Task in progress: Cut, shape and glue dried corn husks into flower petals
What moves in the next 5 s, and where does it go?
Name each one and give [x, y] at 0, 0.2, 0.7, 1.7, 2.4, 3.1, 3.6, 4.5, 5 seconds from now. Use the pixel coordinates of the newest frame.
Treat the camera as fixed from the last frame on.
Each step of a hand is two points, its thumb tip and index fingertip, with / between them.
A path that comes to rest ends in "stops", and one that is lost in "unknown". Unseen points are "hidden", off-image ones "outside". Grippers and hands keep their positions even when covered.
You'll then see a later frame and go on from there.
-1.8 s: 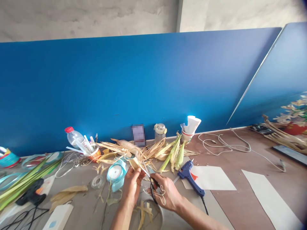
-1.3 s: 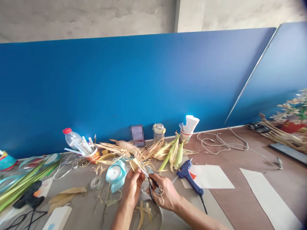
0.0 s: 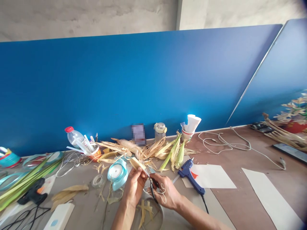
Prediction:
black-handled scissors: [151, 180] [150, 180] [150, 181] [154, 182] [162, 166] [160, 170] [171, 158] [162, 167] [156, 172]
dried corn husk piece: [137, 164] [137, 164] [139, 165] [139, 163] [152, 172] [150, 169] [136, 165] [137, 165] [142, 166]
thin curled husk strip: [162, 192] [162, 192] [162, 192] [165, 186] [167, 174] [162, 182] [152, 181] [152, 181] hidden
left hand: [143, 167]/[141, 170] [143, 168]/[141, 170] [144, 169]/[142, 169] [141, 169]/[139, 167] [151, 175]/[153, 174] [151, 170]/[150, 169] [138, 166]/[136, 166] [139, 167]/[136, 164] [143, 168]/[142, 165]
right hand: [153, 190]/[149, 183] [153, 191]/[149, 183] [152, 190]/[149, 184] [152, 187]/[150, 182] [156, 171]/[157, 162] [156, 175]/[155, 164] [166, 160]/[169, 153] [157, 172]/[157, 163] [151, 175]/[152, 168]

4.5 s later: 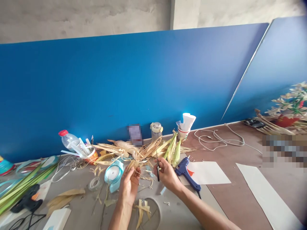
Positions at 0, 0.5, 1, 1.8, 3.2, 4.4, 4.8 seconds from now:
black-handled scissors: [158, 167] [153, 172] [153, 175] [149, 179] stops
right hand: [153, 171]/[154, 163] [148, 176]/[149, 168] [152, 179]/[148, 168] [147, 187]/[146, 178] [149, 186]/[151, 184] [148, 189]/[152, 187] [148, 189]/[149, 186]

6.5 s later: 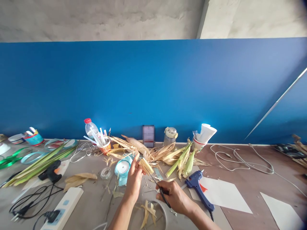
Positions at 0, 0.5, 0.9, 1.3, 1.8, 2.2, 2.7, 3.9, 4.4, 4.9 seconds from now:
black-handled scissors: [159, 187] [160, 187] [161, 187] [161, 187] [161, 185] [160, 184] [166, 178] [166, 177] [168, 174] [166, 177]
dried corn husk piece: [146, 167] [148, 170] [149, 171] [153, 168] [151, 173] [152, 174] [151, 174] [148, 170] [156, 174] [150, 169]
left hand: [142, 164]/[140, 154] [145, 165]/[141, 158] [146, 165]/[143, 158] [149, 168]/[145, 160] [151, 170]/[149, 160] [152, 170]/[150, 160] [151, 170]/[149, 162] [150, 168]/[147, 165] [157, 172]/[155, 168] [152, 168]/[150, 171]
right hand: [159, 196]/[159, 195] [159, 195]/[157, 193] [158, 195]/[157, 194] [159, 196]/[158, 193] [158, 194]/[159, 192] [159, 194]/[158, 192] [162, 180]/[162, 178] [163, 182]/[160, 174] [165, 177]/[163, 169] [163, 181]/[161, 173]

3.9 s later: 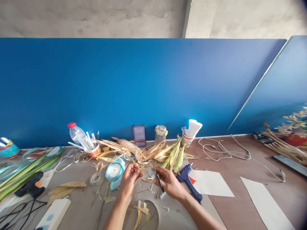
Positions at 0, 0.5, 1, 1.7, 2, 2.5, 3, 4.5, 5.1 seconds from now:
black-handled scissors: [157, 176] [159, 172] [157, 175] [151, 182] [150, 181] [150, 181] [149, 181] [156, 181] [162, 169]
dried corn husk piece: [140, 171] [147, 174] [140, 169] [137, 168] [137, 168] [136, 167] [135, 167] [142, 166] [149, 171]
left hand: [141, 168]/[138, 165] [147, 172]/[146, 168] [143, 168]/[141, 171] [140, 166]/[139, 170] [141, 166]/[140, 170] [139, 167]/[138, 170] [138, 167]/[137, 170] [140, 169]/[135, 169] [150, 174]/[147, 176]
right hand: [154, 180]/[152, 173] [157, 175]/[154, 167] [155, 179]/[153, 172] [151, 191]/[149, 186] [152, 190]/[149, 185] [151, 190]/[149, 187] [151, 191]/[148, 187] [150, 180]/[149, 174] [157, 171]/[158, 161]

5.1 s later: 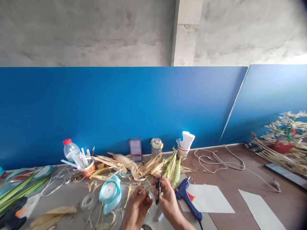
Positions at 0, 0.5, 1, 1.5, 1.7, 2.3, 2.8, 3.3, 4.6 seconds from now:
black-handled scissors: [159, 185] [161, 181] [147, 196] [146, 195] [146, 195] [152, 190] [149, 205] [149, 205] [151, 214]
dried corn husk piece: [146, 188] [149, 192] [140, 184] [142, 185] [142, 186] [140, 185] [131, 180] stops
left hand: [147, 191]/[144, 194] [150, 193]/[147, 198] [142, 187]/[141, 193] [145, 189]/[144, 194] [145, 189]/[144, 193] [142, 187]/[141, 192] [134, 184]/[132, 187] stops
right hand: [154, 188]/[155, 177] [157, 184]/[156, 176] [146, 204]/[145, 201] [150, 206]/[144, 200] [149, 203]/[144, 197] [151, 197]/[151, 191] [152, 190]/[149, 185] [146, 157]/[141, 150] [159, 220]/[153, 212]

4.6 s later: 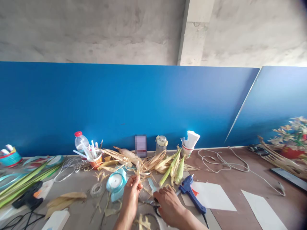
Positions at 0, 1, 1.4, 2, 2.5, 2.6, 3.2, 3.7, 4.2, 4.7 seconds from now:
black-handled scissors: [155, 204] [149, 186] [152, 185] [148, 185] [148, 185] [149, 185] [149, 186] stops
left hand: [140, 175]/[139, 178] [144, 177]/[144, 177] [141, 176]/[140, 176] [145, 178]/[144, 179] [146, 179]/[146, 180] stops
right hand: [162, 210]/[157, 202] [155, 193]/[150, 177] [151, 193]/[148, 182] [150, 196]/[146, 187] [151, 196]/[146, 184] [151, 197]/[146, 185] [149, 196]/[146, 185] [151, 198]/[146, 186] [151, 197]/[146, 186] [150, 197]/[148, 189]

